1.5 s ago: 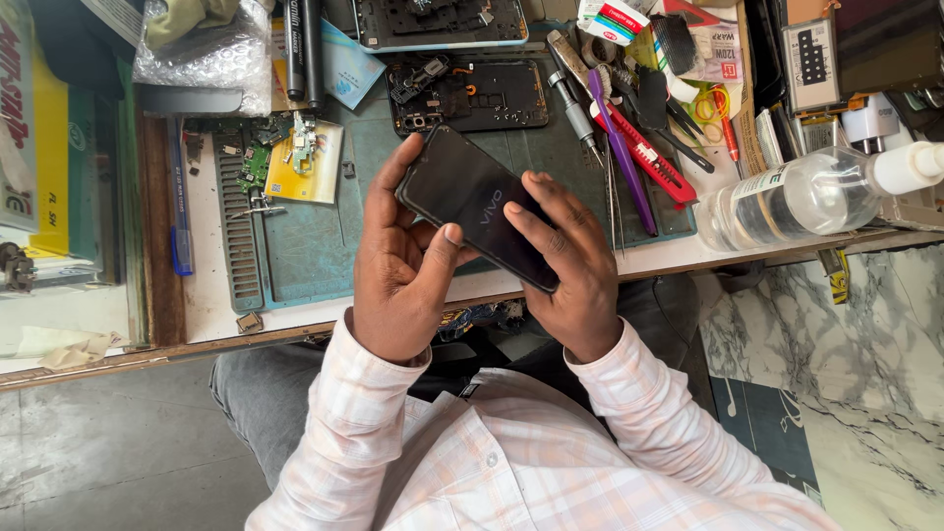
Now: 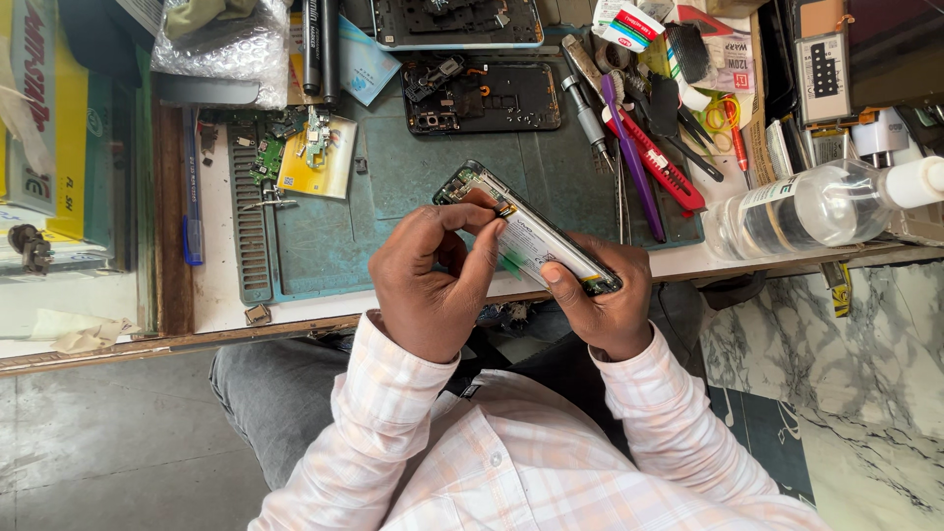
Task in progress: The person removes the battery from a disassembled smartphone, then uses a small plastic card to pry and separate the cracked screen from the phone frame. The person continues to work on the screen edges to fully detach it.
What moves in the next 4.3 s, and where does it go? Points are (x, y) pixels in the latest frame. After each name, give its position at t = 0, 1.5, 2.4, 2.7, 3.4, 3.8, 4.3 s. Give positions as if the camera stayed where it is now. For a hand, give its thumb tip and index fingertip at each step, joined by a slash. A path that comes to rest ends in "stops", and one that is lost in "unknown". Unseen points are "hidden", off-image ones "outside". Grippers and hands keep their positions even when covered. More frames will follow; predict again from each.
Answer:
black smartphone with exposed battery: (528, 232) (536, 230) (534, 236) (531, 236) (537, 237) (521, 238) (530, 199)
left hand: (498, 226)/(484, 222) (487, 227)/(463, 208) (495, 226)/(461, 174) (490, 228)/(456, 167) (498, 238)/(464, 173) (483, 264)/(443, 188) (471, 264)/(400, 161)
right hand: (544, 269)/(547, 240) (551, 269)/(550, 238) (551, 272)/(547, 244) (545, 274)/(544, 239) (553, 268)/(557, 235) (548, 252)/(530, 218) (563, 225)/(565, 185)

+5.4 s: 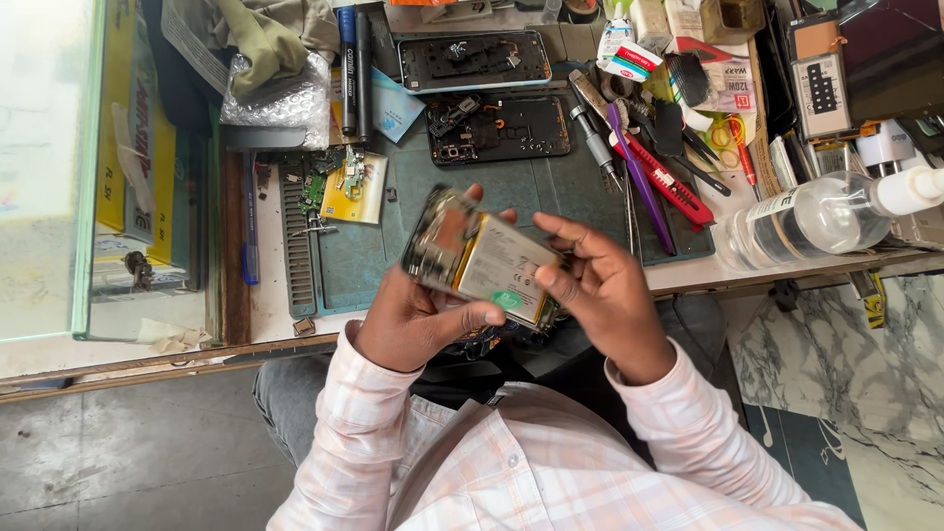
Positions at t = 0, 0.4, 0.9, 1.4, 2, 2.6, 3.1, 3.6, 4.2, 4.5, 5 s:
black smartphone with exposed battery: (487, 261) (528, 217) (505, 239) (496, 232) stops
small black plastic card with gold letters: (668, 127) (668, 127) (668, 127) (668, 127) (668, 127) (663, 141) (602, 188) (566, 180) (564, 181) (573, 174) (579, 165)
left hand: (492, 320)/(468, 204) (435, 260)/(352, 180) (443, 265)/(409, 211) (445, 265)/(421, 224) (463, 273)/(444, 230) (465, 274)/(443, 232) (502, 291)/(479, 230) (516, 314)/(497, 244) (516, 311)/(497, 244) stops
right hand: (543, 273)/(539, 224) (565, 236)/(574, 212) (539, 270)/(530, 252) (541, 256)/(513, 237) (572, 226)/(559, 201) (653, 155)/(671, 133) (600, 204)/(600, 195) (569, 196)/(568, 169) (564, 199)/(564, 169) (574, 191)/(575, 177) (570, 188)/(580, 181)

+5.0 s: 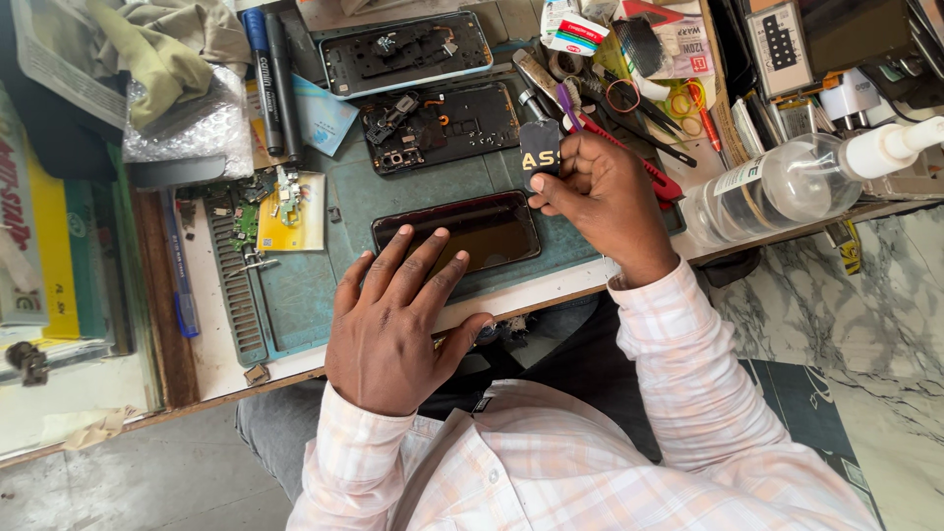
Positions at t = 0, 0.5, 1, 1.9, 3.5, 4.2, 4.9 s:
small black plastic card with gold letters: (541, 153) (534, 155) (534, 158) (531, 162) (526, 181) (540, 155) (538, 160)
left hand: (486, 318)/(460, 256) (486, 317)/(459, 255) (485, 314)/(461, 256) (486, 313)/(462, 255) (484, 315)/(460, 256) (479, 306)/(460, 258) (475, 302)/(460, 258)

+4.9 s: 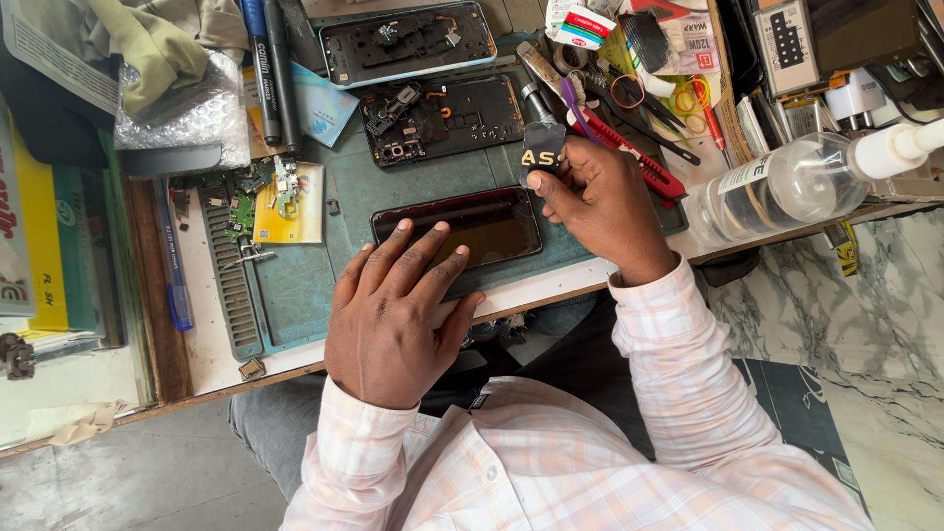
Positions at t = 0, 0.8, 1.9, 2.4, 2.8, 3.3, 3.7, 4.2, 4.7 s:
small black plastic card with gold letters: (541, 153) (536, 152) (534, 149) (540, 153) (549, 144) (528, 167) (523, 169) (520, 171) (514, 170)
left hand: (474, 297)/(460, 252) (475, 295)/(460, 252) (504, 267)/(464, 195) (532, 256)/(486, 179) stops
right hand: (527, 176)/(535, 168) (525, 179)/(540, 188) (525, 179)/(534, 176) (524, 176)/(533, 186) (530, 171)/(537, 172) (538, 178)/(534, 164) (531, 180)/(522, 162) stops

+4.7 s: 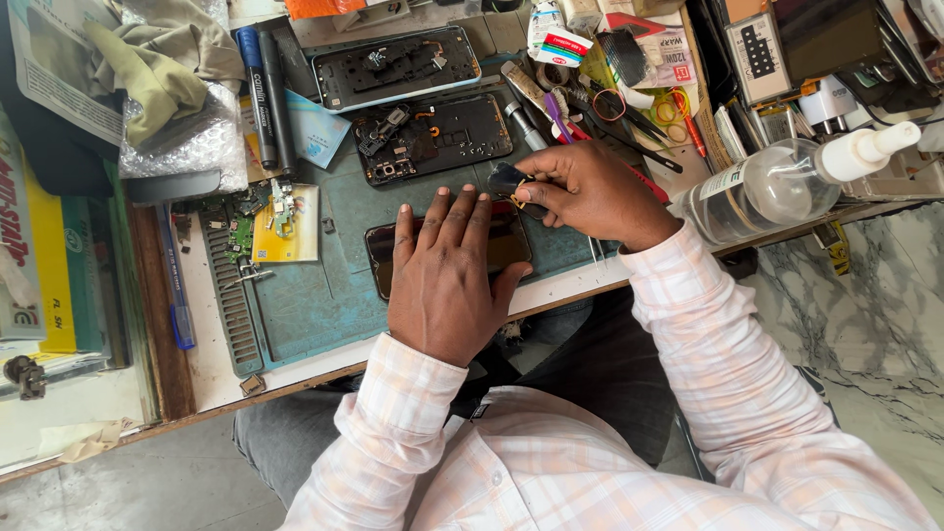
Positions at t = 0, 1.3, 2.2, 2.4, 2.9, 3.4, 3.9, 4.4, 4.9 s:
small black plastic card with gold letters: (507, 184) (515, 185) (508, 183) (506, 181) (503, 178) (503, 179) (500, 178) (525, 180) (531, 194)
right hand: (519, 194)/(509, 177) (520, 193)/(511, 180) (515, 191)/(505, 177) (513, 190)/(503, 174) (513, 184)/(502, 169) (511, 186)/(503, 170) (505, 185)/(501, 170) (532, 182)/(525, 172) (526, 191)/(540, 198)

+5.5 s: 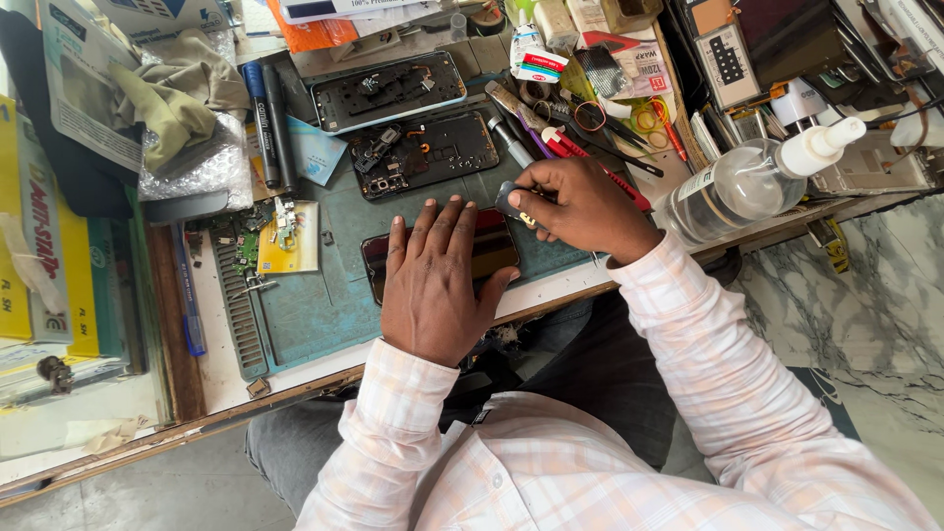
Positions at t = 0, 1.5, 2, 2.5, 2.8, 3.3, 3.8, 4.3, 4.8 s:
black smartphone with exposed battery: (441, 255) (435, 224) (340, 256) (363, 266) (366, 269) (378, 270) (378, 268) (378, 267) (378, 275)
small black plastic card with gold letters: (515, 205) (543, 224) (519, 234) (510, 235) stops
left hand: (515, 271)/(464, 203) (476, 281)/(429, 204) (261, 252)/(376, 191) (287, 259)/(389, 191) (295, 267)/(388, 196) (309, 253)/(403, 202) (311, 248)/(408, 207) (308, 256)/(404, 204) (332, 297)/(395, 207)
right hand: (511, 200)/(514, 205) (526, 225)/(532, 211) (487, 243)/(483, 217) (443, 282)/(440, 266) (446, 282)/(438, 267) (438, 294)/(443, 280) (437, 293)/(448, 283) (448, 283)/(452, 268) (439, 293)/(441, 276)

